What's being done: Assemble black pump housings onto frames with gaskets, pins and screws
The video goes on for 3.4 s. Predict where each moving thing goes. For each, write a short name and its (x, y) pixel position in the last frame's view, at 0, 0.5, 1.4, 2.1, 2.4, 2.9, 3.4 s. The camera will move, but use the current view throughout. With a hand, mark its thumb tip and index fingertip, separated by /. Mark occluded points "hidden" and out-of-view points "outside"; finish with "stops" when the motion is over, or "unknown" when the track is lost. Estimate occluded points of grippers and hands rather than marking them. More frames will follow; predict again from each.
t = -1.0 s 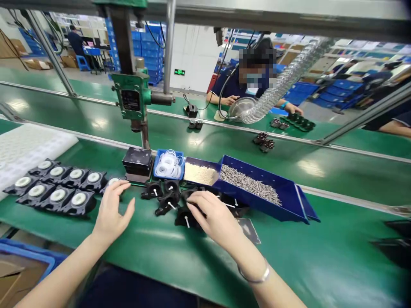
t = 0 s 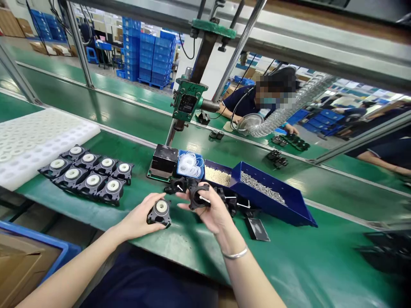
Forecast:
black square frame with white rotor: (160, 211) (162, 212) (161, 214) (155, 221) (155, 224) (154, 220) (154, 219)
black pump housing with white pin: (198, 196) (189, 197) (168, 197) (165, 213) (165, 215) (164, 212) (165, 211)
left hand: (162, 225)/(165, 195) (163, 227)/(162, 191) (165, 231)/(161, 189) (165, 238)/(161, 191) (166, 243)/(160, 193) (164, 237)/(158, 197) (163, 238)/(160, 205)
right hand: (197, 190)/(196, 188) (198, 191)/(189, 186) (166, 198)/(168, 195) (164, 216)/(164, 211) (163, 215)/(164, 211) (161, 212)/(162, 208) (161, 213)/(164, 207)

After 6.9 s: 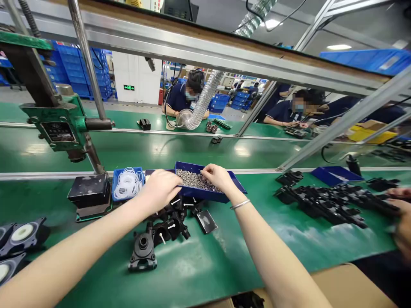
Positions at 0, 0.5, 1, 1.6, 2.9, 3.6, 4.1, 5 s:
left hand: (177, 189)/(178, 189) (192, 185)/(190, 184) (182, 177)/(178, 179) (137, 233)/(138, 234) (182, 183)/(183, 184) (188, 181)/(190, 183) (194, 177)/(195, 178) (120, 248)/(127, 250)
right hand: (202, 173)/(202, 175) (185, 223)/(182, 224) (160, 262)/(150, 260) (159, 269)/(148, 258) (201, 181)/(201, 183) (205, 171)/(208, 172) (175, 221)/(170, 217) (157, 242)/(150, 239)

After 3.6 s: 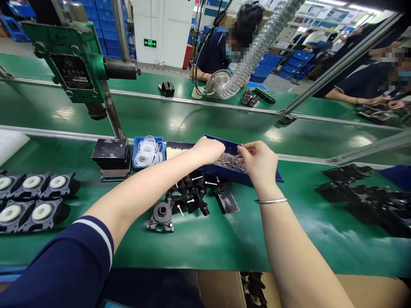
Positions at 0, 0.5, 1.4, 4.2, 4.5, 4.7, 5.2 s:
black square frame with white rotor: (161, 222) (161, 222) (161, 222) (328, 149) hidden hidden hidden
black pump housing with white pin: (162, 211) (162, 211) (162, 211) (335, 144) hidden hidden hidden
left hand: (214, 155)/(215, 158) (222, 152)/(224, 153) (139, 210)/(146, 212) unknown
right hand: (238, 146)/(240, 148) (197, 195)/(193, 190) (176, 210)/(168, 207) (316, 141)/(327, 138) (294, 146)/(289, 150) (255, 159)/(258, 164) (295, 152)/(289, 150)

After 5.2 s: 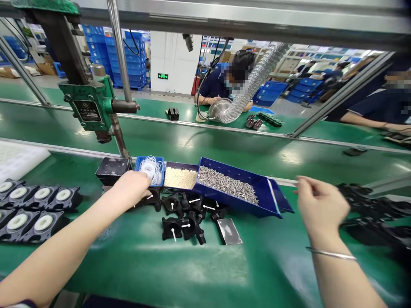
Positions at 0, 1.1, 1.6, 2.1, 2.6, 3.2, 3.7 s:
black square frame with white rotor: (45, 225) (43, 231) (93, 248) (107, 246) (108, 250) (103, 257) (104, 260)
black pump housing with white pin: (173, 204) (158, 209) (131, 231) (132, 232) (128, 232) (129, 246) (129, 248)
left hand: (155, 190)/(151, 188) (47, 245)/(58, 216) (100, 261)/(104, 226) (116, 265)/(114, 219) (117, 271)/(117, 220) (118, 275)/(117, 220) (117, 280)/(115, 223)
right hand: (299, 181)/(293, 178) (147, 205)/(153, 203) (136, 210)/(130, 216) (126, 227)/(127, 219) (120, 230)/(125, 226) (117, 252)/(121, 245) (119, 254)/(124, 246)

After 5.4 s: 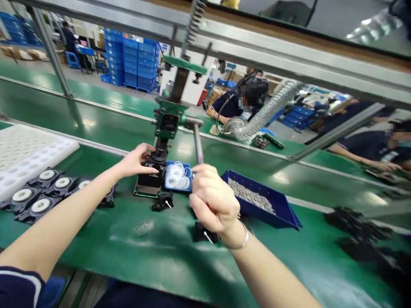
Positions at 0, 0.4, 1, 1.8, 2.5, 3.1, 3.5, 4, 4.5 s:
black square frame with white rotor: (153, 166) (169, 227) (185, 243) stops
black pump housing with white pin: (155, 158) (171, 215) (187, 233) stops
metal press lever: (198, 147) (211, 99) stops
left hand: (158, 171)/(156, 152) (165, 234)/(166, 207) (225, 198)/(226, 192) (240, 191)/(242, 192) (190, 213)/(189, 214) (179, 239)/(176, 243) (174, 249)/(177, 249) (195, 216)/(197, 210) (260, 193)/(253, 189)

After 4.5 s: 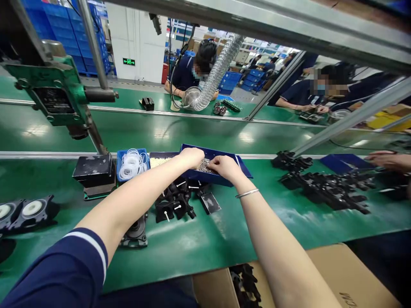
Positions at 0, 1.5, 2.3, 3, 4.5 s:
black square frame with white rotor: (135, 235) (135, 235) (135, 235) (136, 239) (136, 253)
black pump housing with white pin: (136, 225) (136, 225) (136, 225) (138, 228) (138, 241)
left hand: (207, 163)/(201, 162) (132, 213)/(131, 214) (128, 225)/(133, 222) (136, 254)/(132, 219) (139, 265)/(128, 222)
right hand: (208, 166)/(210, 169) (146, 235)/(147, 239) (149, 252)/(141, 246) (154, 246)/(144, 239) (136, 257)/(132, 229)

